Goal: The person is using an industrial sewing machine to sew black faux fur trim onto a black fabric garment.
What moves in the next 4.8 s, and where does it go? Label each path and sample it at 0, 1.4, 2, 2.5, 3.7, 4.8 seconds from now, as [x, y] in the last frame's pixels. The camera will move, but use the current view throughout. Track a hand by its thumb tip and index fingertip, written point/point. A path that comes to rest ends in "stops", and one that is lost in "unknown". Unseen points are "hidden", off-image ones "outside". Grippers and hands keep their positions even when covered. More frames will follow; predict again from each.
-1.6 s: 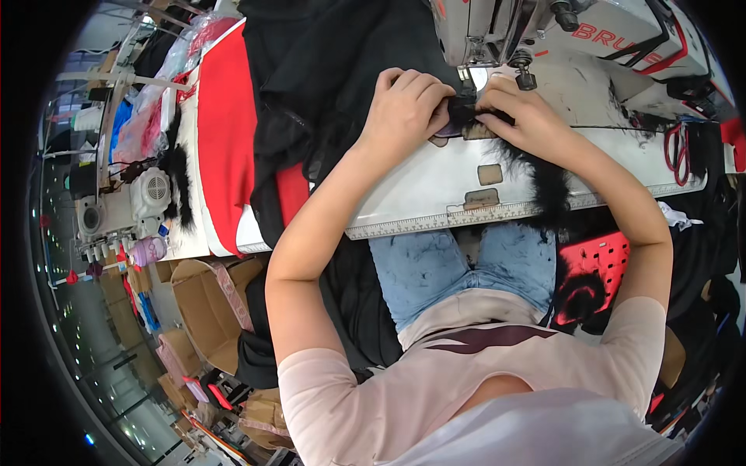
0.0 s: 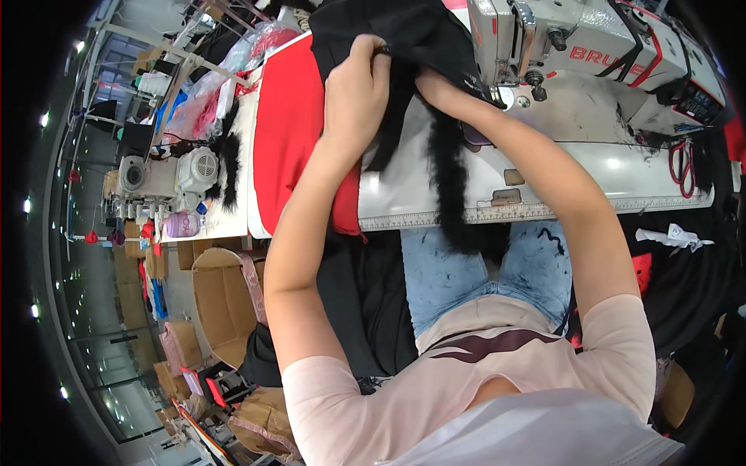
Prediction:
black fabric garment: [402, 37] [373, 68] [379, 84] [380, 95] [372, 74] [373, 73]
black faux fur trim strip: [448, 169] [458, 228] [549, 191] [533, 175] [533, 159] [533, 156]
left hand: [384, 54]/[378, 47] [331, 128]/[330, 126] [468, 135]/[471, 126] [476, 135]/[475, 126] [467, 114]/[469, 107] [471, 108]/[464, 113]
right hand: [425, 92]/[418, 82] [440, 173]/[415, 162] [515, 150]/[506, 138] [502, 133]/[501, 124] [504, 116]/[504, 107] [502, 115]/[497, 110]

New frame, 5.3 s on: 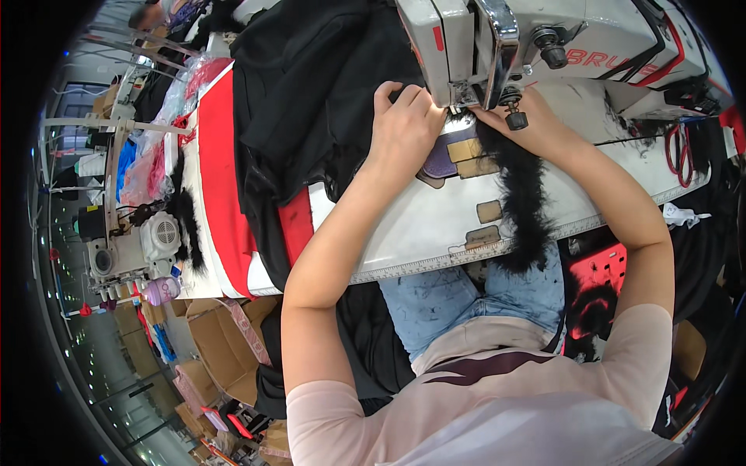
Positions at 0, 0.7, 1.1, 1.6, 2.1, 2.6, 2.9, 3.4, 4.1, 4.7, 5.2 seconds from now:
black fabric garment: [315, 99] [313, 99] [316, 105] [314, 84] [310, 77] [307, 77] [303, 92] [284, 172] [324, 95] [328, 108] [320, 99]
black faux fur trim strip: [522, 189] [531, 196] [523, 231] [495, 204] [484, 200] [453, 209] [449, 218] [460, 200] [465, 206] [455, 219] [431, 220]
left hand: [434, 115]/[432, 117] [446, 132]/[446, 128] [451, 138]/[449, 130] [456, 141]/[447, 126] [460, 152]/[454, 121] [437, 140]/[437, 127] [439, 156]/[436, 142] [458, 130]/[448, 114] [368, 161]/[368, 146] [444, 175]/[447, 156] [436, 154]/[449, 133]
right hand: [477, 112]/[489, 110] [511, 135]/[504, 120] [494, 180]/[479, 160] [481, 148]/[481, 137] [480, 131]/[466, 125] [480, 139]/[471, 130] [477, 144]/[476, 137] [493, 126]/[492, 120] [487, 133]/[485, 127] [487, 129]/[485, 122] [483, 134]/[486, 124]

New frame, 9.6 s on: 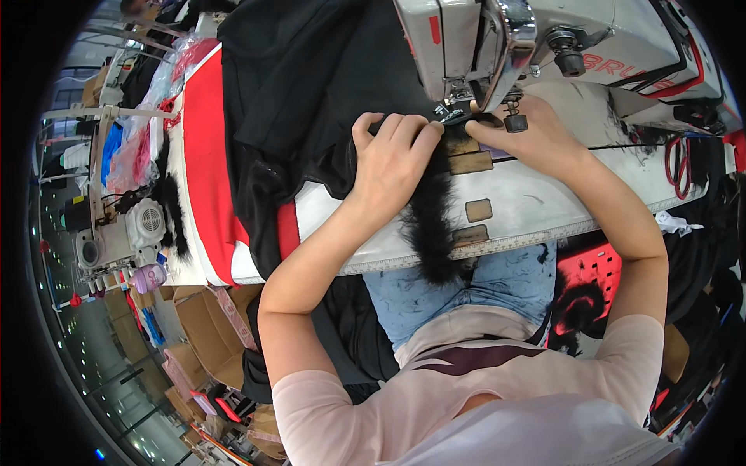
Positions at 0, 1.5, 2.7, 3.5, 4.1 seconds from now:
black faux fur trim strip: [429, 213] [426, 210] [432, 202] [426, 198] [429, 204]
left hand: [424, 144]/[437, 129] [422, 139]/[431, 123] [431, 114]/[434, 107] [434, 108]/[425, 109] [434, 105]/[429, 107]
right hand: [483, 135]/[473, 120] [481, 123]/[497, 119] [510, 114]/[519, 106] [492, 108]/[528, 111] [501, 111]/[509, 102]

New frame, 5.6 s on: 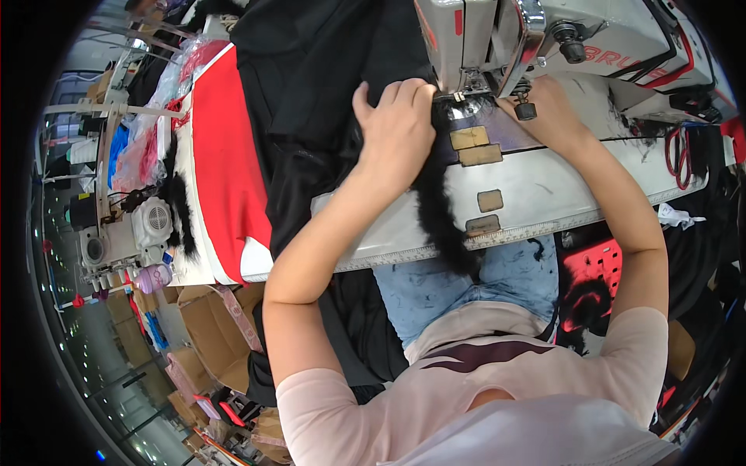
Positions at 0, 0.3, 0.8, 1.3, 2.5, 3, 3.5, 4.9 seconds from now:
black fabric garment: [321, 82] [334, 59] [311, 83] [326, 81] stops
black faux fur trim strip: [434, 204] [365, 207] [382, 242] [391, 226] [416, 218] [428, 219] [431, 205] [428, 202]
left hand: [419, 115]/[427, 95] [317, 125]/[336, 76] [417, 118]/[427, 95] [449, 125]/[455, 112] [447, 122]/[449, 114] [449, 130]/[449, 123] [444, 108]/[447, 99] [444, 130]/[447, 125]
right hand: [511, 106]/[510, 101] [490, 98]/[503, 98] [485, 95]/[503, 94] [515, 111]/[507, 98] [486, 115]/[477, 99] [485, 112]/[486, 96] [488, 105]/[495, 94] [494, 120]/[487, 104]

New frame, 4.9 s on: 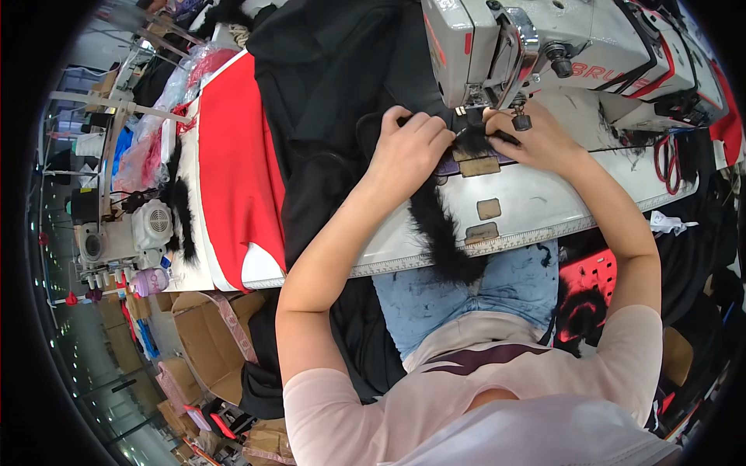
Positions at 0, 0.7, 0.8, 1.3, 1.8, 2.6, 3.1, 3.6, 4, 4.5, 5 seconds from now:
black fabric garment: [338, 93] [334, 96] [334, 98] [335, 97] [338, 96] [329, 96] [342, 82] [333, 81] [346, 75] [343, 87] [346, 86]
black faux fur trim strip: [430, 212] [434, 211] [435, 212] [435, 212] [438, 215] [440, 213] [434, 192] [430, 194] [436, 196] [436, 203] [439, 205]
left hand: [447, 143]/[449, 138] [456, 134]/[454, 125] [455, 133]/[454, 123] [454, 135]/[457, 122] [447, 127]/[448, 122] [442, 118]/[444, 113] [366, 199]/[349, 154] [240, 42]/[234, 34] [368, 123]/[359, 99] [413, 133]/[411, 116] [419, 139]/[432, 116]
right hand: [493, 134]/[487, 118] [481, 130]/[471, 113] [479, 128]/[469, 111] [483, 135]/[470, 115] [484, 124]/[477, 115] [479, 118]/[478, 114] [477, 112]/[478, 107] [483, 114]/[475, 109] [478, 112]/[483, 110] [489, 113]/[477, 106] [514, 122]/[515, 112]

